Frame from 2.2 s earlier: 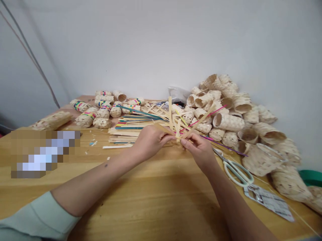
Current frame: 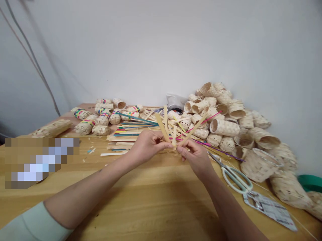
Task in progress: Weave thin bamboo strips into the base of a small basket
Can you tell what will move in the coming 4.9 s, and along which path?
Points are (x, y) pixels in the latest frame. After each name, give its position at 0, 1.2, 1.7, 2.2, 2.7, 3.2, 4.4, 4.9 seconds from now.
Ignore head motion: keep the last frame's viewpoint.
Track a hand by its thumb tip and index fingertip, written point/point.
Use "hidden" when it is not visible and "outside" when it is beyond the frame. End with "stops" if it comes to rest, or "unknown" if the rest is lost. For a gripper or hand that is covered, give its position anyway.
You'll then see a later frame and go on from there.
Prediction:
partly woven bamboo basket base: (175, 147) (174, 148) (173, 147) (176, 148) (173, 147) (174, 149) (173, 149) (186, 141)
right hand: (177, 147)/(178, 151) (178, 146)/(182, 150) (178, 146)/(179, 149) (180, 143)/(181, 146) (177, 145)/(179, 148) (177, 144)/(178, 148) (177, 145)/(178, 147) (194, 136)/(193, 137)

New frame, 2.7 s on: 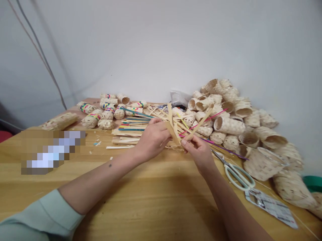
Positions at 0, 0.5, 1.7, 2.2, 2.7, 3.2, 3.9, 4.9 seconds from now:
partly woven bamboo basket base: (178, 143) (178, 144) (177, 144) (190, 137) (188, 136) (188, 135) (187, 135) (182, 137)
left hand: (174, 134)/(175, 139) (174, 139)/(176, 138) (172, 137)/(175, 139) (181, 137)/(180, 143) (195, 133)/(194, 138) (193, 131)/(193, 142) (192, 131)/(193, 142) (175, 138)/(169, 126)
right hand: (182, 141)/(183, 144) (181, 140)/(182, 144) (181, 140)/(181, 143) (199, 132)/(197, 134) (194, 135)/(192, 137) (193, 136)/(192, 138) stops

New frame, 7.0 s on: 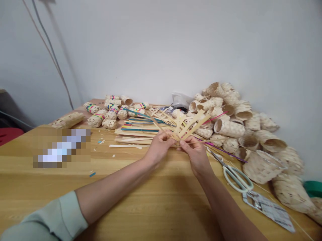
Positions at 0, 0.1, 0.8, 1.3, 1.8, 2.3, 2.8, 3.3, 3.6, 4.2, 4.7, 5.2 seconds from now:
partly woven bamboo basket base: (179, 139) (178, 139) (179, 138) (177, 138) (179, 137) (181, 139) (180, 137) (182, 139) (179, 134) (180, 138) (178, 133) (167, 127)
left hand: (179, 139)/(177, 140) (179, 138)/(177, 138) (179, 139)/(175, 140) (177, 139)/(173, 139) (179, 139)/(175, 139) (181, 142)/(177, 142) (182, 141)/(182, 131) (182, 143)/(181, 141) (175, 131)/(175, 129) (178, 135)/(177, 133) (170, 129)/(173, 129) (161, 122)/(167, 121)
right hand: (180, 141)/(182, 143) (180, 140)/(181, 142) (182, 139)/(181, 142) (179, 140)/(178, 141) (181, 139)/(179, 141) (183, 139)/(181, 143) (181, 142)/(182, 145) (183, 141)/(184, 142) (189, 136)/(192, 125) (183, 139)/(186, 137) (194, 134)/(195, 131) (203, 134)/(197, 139)

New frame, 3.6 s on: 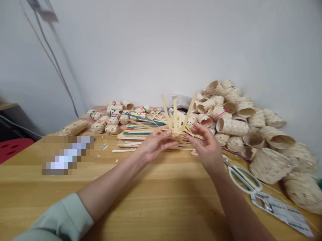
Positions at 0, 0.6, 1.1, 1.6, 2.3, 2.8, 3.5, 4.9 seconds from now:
partly woven bamboo basket base: (178, 135) (180, 139) (177, 134) (167, 129) (171, 146) (173, 149) (175, 138) (179, 140)
left hand: (174, 133)/(175, 130) (177, 137)/(177, 134) (170, 131)/(172, 131) (160, 125)/(166, 123) (169, 146)/(176, 141) (170, 148)/(178, 143) (170, 136)/(169, 136) (175, 134)/(175, 139)
right hand: (188, 137)/(191, 125) (182, 141)/(186, 138) (194, 135)/(195, 131) (202, 134)/(197, 140) (186, 143)/(182, 145) (182, 145)/(183, 150) (182, 140)/(179, 135) (187, 140)/(181, 134)

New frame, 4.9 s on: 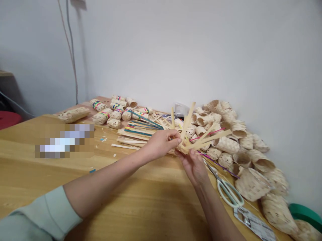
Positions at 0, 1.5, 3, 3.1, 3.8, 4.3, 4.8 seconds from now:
left hand: (180, 141)/(179, 146) (184, 140)/(180, 142) (186, 139)/(184, 128) (186, 140)/(186, 136) (188, 144)/(187, 135) (186, 147)/(186, 137) (187, 149)/(188, 136)
right hand: (190, 148)/(185, 142) (187, 148)/(188, 139) (195, 145)/(189, 141) (195, 145)/(189, 141) (197, 144)/(188, 141) (194, 146)/(188, 141) (194, 147)/(188, 141)

